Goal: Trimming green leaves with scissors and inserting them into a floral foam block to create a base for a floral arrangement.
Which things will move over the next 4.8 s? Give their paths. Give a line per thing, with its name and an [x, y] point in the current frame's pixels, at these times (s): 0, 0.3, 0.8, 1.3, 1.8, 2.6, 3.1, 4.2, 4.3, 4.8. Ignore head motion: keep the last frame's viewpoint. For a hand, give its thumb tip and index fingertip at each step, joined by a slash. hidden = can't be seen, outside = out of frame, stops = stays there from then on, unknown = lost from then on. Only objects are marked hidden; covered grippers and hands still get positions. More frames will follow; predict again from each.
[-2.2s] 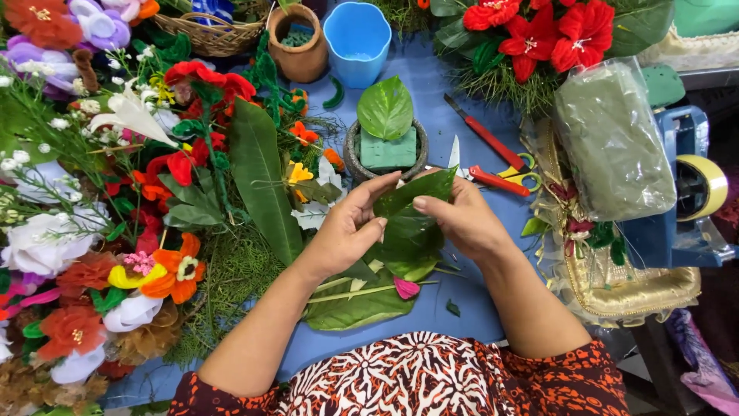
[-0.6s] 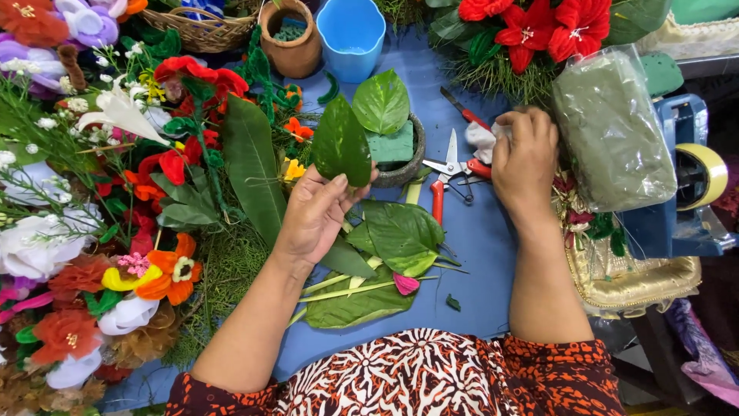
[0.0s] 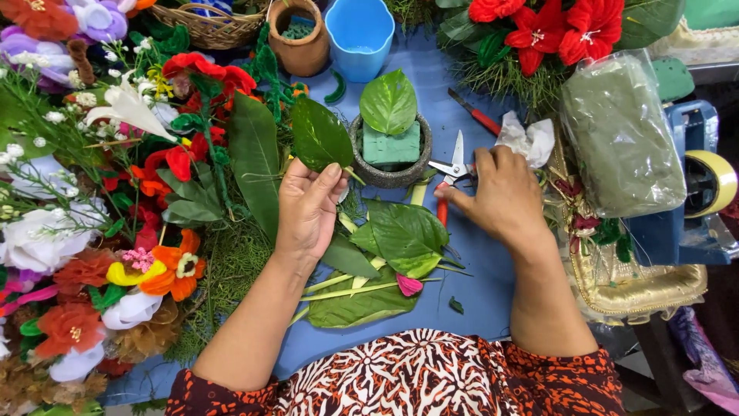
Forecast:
dark green heart-shaped leaf: [320, 135] [312, 137] [324, 139] [375, 160] [444, 147] [470, 128] [465, 131] [456, 138] stops
left hand: [335, 170]/[328, 159] [332, 165]/[329, 153] [336, 173]/[335, 161] [377, 197]/[377, 179] [379, 193]/[380, 171] [397, 204]/[393, 162] stops
right hand: [439, 190]/[479, 157] [438, 199]/[474, 159] [448, 169]/[464, 153] [393, 209]/[392, 199] [417, 186]/[422, 172] [426, 144]/[439, 131] [422, 145]/[438, 131] [417, 148]/[432, 131] [418, 154]/[436, 133] [415, 146]/[437, 130]

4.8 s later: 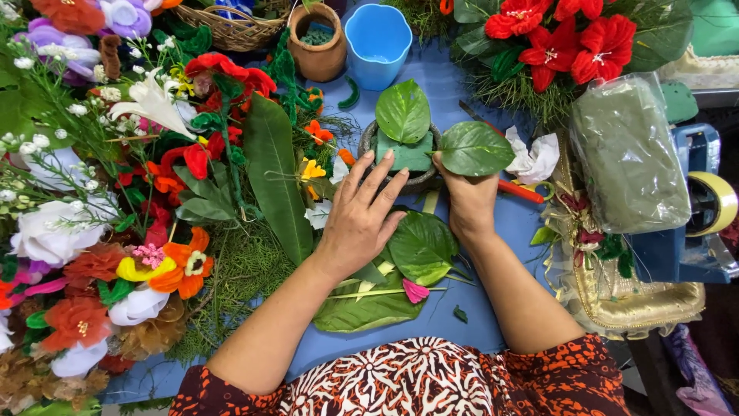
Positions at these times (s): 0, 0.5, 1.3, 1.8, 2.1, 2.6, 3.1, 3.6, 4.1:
left hand: [404, 209]/[409, 172] [405, 210]/[409, 171] [405, 210]/[410, 172] [404, 211]/[411, 173] [403, 210]/[410, 172] [405, 207]/[407, 170] [391, 196]/[380, 158] [398, 202]/[390, 164] [395, 181]/[381, 139]
right hand: [428, 156]/[450, 142] [423, 158]/[443, 141] [424, 177]/[443, 142] [440, 173]/[459, 136] [467, 169]/[491, 126] [582, 145]/[595, 132] [463, 222]/[455, 211] [462, 198]/[460, 192] [450, 196]/[450, 186]

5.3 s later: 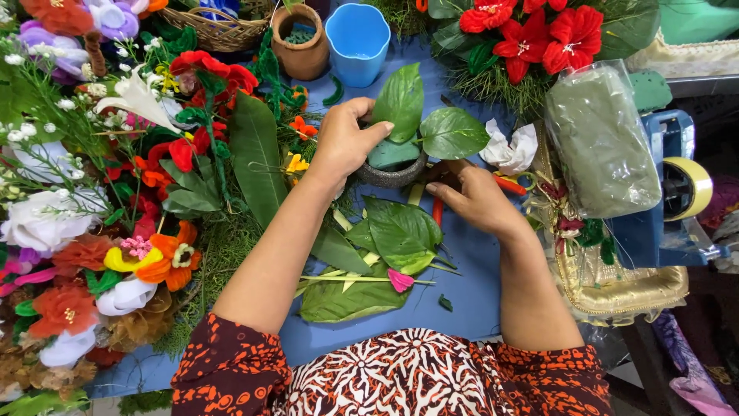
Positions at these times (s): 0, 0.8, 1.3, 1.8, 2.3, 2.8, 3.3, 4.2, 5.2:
light green variegated leaf: [398, 103] [386, 97] [389, 91] [385, 92] [377, 95] [373, 95] [367, 88] [375, 89] [378, 81]
left hand: [391, 126]/[389, 111] [386, 125]/[383, 112] [379, 123]/[371, 109] [384, 124]/[379, 113] [377, 126]/[373, 117] [375, 124]/[375, 114] [372, 115]/[370, 101] [370, 122]/[369, 104] [370, 118]/[370, 107]
right hand: [427, 183]/[427, 172] [430, 184]/[430, 174] [431, 182]/[436, 172] [396, 191]/[392, 148] [382, 181]/[369, 157] [375, 173]/[369, 158] [371, 179]/[368, 160] stops

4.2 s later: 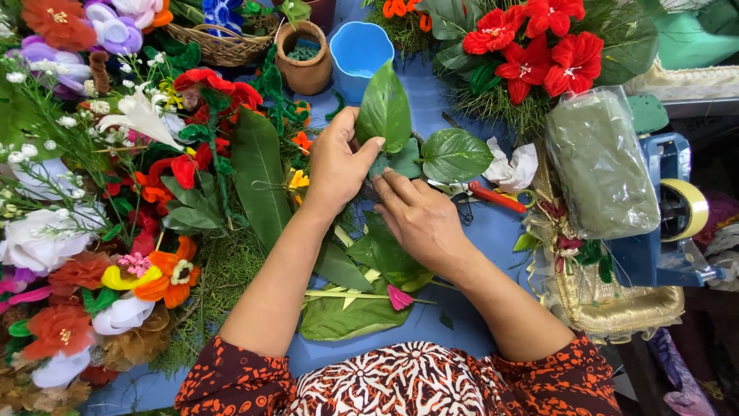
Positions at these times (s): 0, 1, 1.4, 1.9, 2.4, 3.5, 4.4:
left hand: [377, 141]/[377, 124] [378, 137]/[378, 127] [376, 134]/[375, 125] [376, 134]/[374, 125] [376, 137]/[375, 128] [386, 134]/[380, 126] [388, 144]/[376, 142]

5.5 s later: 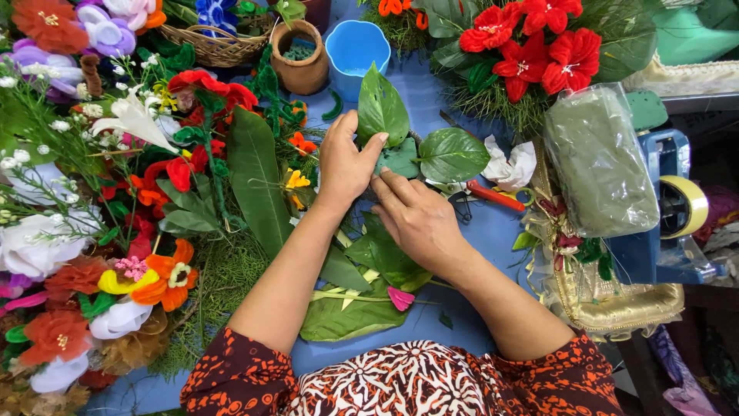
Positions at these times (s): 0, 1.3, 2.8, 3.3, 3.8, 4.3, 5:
light green variegated leaf: [382, 109] [383, 119] [395, 114] [386, 114] [373, 128] stops
left hand: [382, 136]/[371, 132] [378, 138]/[365, 95] [391, 138]/[387, 85] [387, 142]/[388, 103] [365, 140]/[360, 93] [357, 176]/[338, 126] [346, 110]/[346, 58]
right hand: [377, 204]/[373, 178] [375, 205]/[374, 180] [378, 206]/[376, 179] [376, 208]/[375, 179] [381, 208]/[378, 184] [449, 206]/[447, 187] [420, 218]/[422, 197]

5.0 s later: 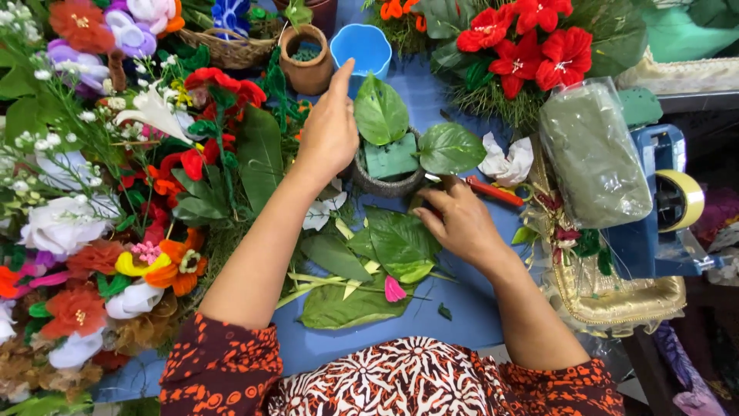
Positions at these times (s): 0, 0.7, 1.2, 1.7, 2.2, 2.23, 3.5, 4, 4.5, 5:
broad glossy green leaf: [402, 243] [402, 243] [402, 243] [402, 243] [402, 243] [402, 243] [402, 243] [400, 255] [386, 185] [357, 166]
blue plastic cup: [361, 55] [342, 19] outside outside hidden hidden hidden hidden hidden hidden
left hand: [347, 106]/[347, 58] [328, 44]/[324, 52] outside outside [287, 35]/[276, 15] [297, 54]/[290, 30] [355, 197]/[345, 162] [357, 198]/[355, 174] [363, 219]/[369, 188] [361, 208]/[369, 195]
right hand: [418, 211]/[420, 191] [417, 211]/[424, 200] [417, 209]/[419, 192] [418, 208]/[419, 191] [420, 207]/[425, 194] [420, 206]/[425, 194] [410, 233]/[413, 206] [406, 234]/[412, 226] [409, 168]/[422, 163] [405, 161]/[398, 152]

